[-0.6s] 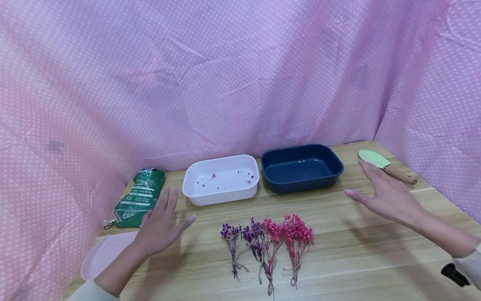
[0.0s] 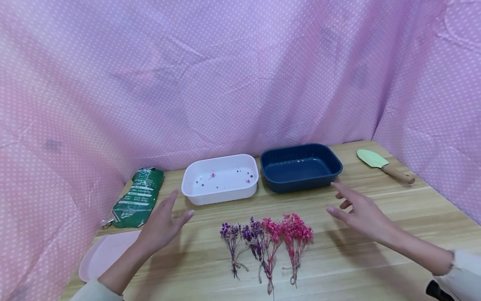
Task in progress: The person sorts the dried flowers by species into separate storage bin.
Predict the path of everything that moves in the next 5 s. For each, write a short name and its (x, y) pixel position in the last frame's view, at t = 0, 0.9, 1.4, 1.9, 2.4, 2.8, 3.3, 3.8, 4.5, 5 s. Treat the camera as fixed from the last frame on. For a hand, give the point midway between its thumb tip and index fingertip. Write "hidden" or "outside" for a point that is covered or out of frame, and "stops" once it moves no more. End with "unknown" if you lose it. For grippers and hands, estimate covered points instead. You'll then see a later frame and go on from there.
bright pink dried flower bunch: (300, 242) (300, 242) (300, 242) (298, 241) (301, 234) (307, 222) (303, 205) (296, 200) (275, 179) (261, 160)
light pink dried flower bunch: (290, 239) (290, 239) (290, 239) (290, 240) (295, 236) (300, 239) (294, 221) (290, 224) stops
left hand: (181, 201) (179, 191) (184, 184) stops
right hand: (330, 197) (305, 225) (300, 236) (300, 235) (304, 231) (314, 233) (305, 217) (295, 214) (274, 191) (258, 170)

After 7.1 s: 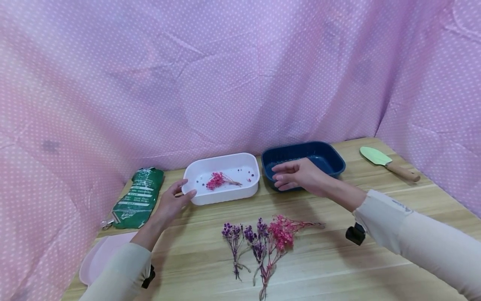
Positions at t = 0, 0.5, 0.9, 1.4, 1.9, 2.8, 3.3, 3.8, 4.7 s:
light pink dried flower bunch: (294, 225) (294, 225) (294, 225) (294, 225) (291, 227) (285, 202) (274, 187) (261, 169) (236, 154)
right hand: (275, 174) (294, 189) (304, 205) (301, 222) (299, 229) (293, 211) (279, 196) (264, 177) (238, 161)

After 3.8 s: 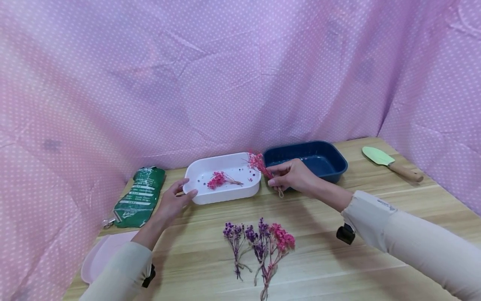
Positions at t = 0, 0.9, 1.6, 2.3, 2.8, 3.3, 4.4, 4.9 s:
light pink dried flower bunch: (263, 169) (238, 154) (237, 175) stops
long-stemmed pink dried flower bunch: (280, 250) (280, 250) (280, 250) (280, 250) (280, 250) (280, 250) (277, 251) (285, 237)
right hand: (266, 177) (239, 160) (239, 162) (253, 165) (268, 183) (277, 199) (274, 254) (284, 251)

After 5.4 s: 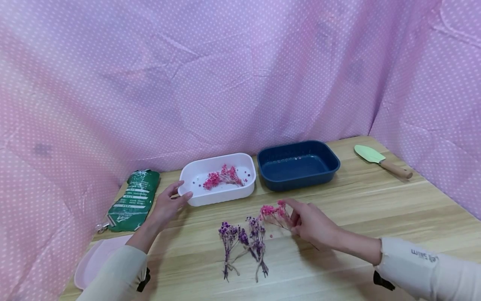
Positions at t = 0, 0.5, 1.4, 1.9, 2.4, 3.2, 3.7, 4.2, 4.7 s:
long-stemmed pink dried flower bunch: (285, 220) (286, 210) (265, 184) (247, 168) (236, 151) (228, 154) (227, 168) stops
right hand: (287, 217) (291, 215) (268, 188) (249, 170) (237, 154) (230, 155) (235, 157) (271, 149) (300, 167)

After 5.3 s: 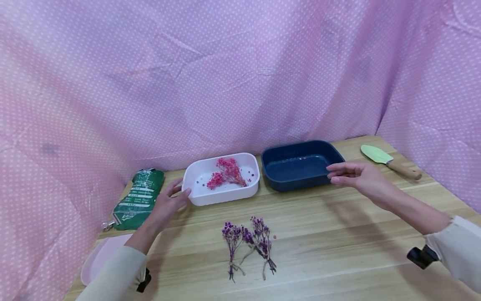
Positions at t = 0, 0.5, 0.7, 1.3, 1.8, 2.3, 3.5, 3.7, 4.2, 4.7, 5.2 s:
fan-shaped purple dried flower bunch: (232, 243) (232, 243) (232, 243) (232, 243) (232, 243) (232, 243) (232, 243) (234, 242) (236, 240) (233, 224) (235, 233)
small purple dried flower bunch: (251, 240) (251, 240) (251, 240) (251, 240) (251, 240) (251, 240) (251, 240) (251, 240) (255, 247) (252, 232) (253, 255)
left hand: (182, 184) (174, 195) (178, 198) (192, 215) (201, 225) (206, 230) (227, 248) (235, 254) (230, 256) (231, 239) (224, 238)
right hand: (330, 175) (345, 173) (348, 173) (358, 161) (352, 153) (344, 157) stops

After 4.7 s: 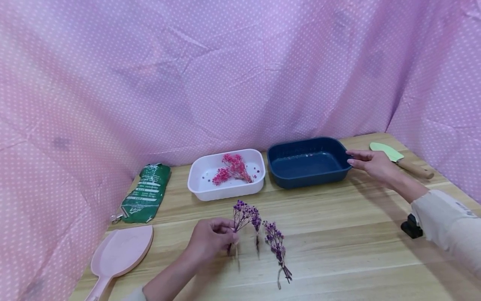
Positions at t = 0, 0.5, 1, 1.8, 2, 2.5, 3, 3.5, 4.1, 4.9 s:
fan-shaped purple dried flower bunch: (238, 221) (240, 230) (242, 205) (255, 174) (258, 169) (270, 158) (274, 152) (285, 162) stops
small purple dried flower bunch: (257, 229) (257, 251) stops
left hand: (236, 236) (229, 235) (236, 217) (253, 184) (257, 179) (271, 168) (278, 156) (275, 159) (235, 198) (248, 232)

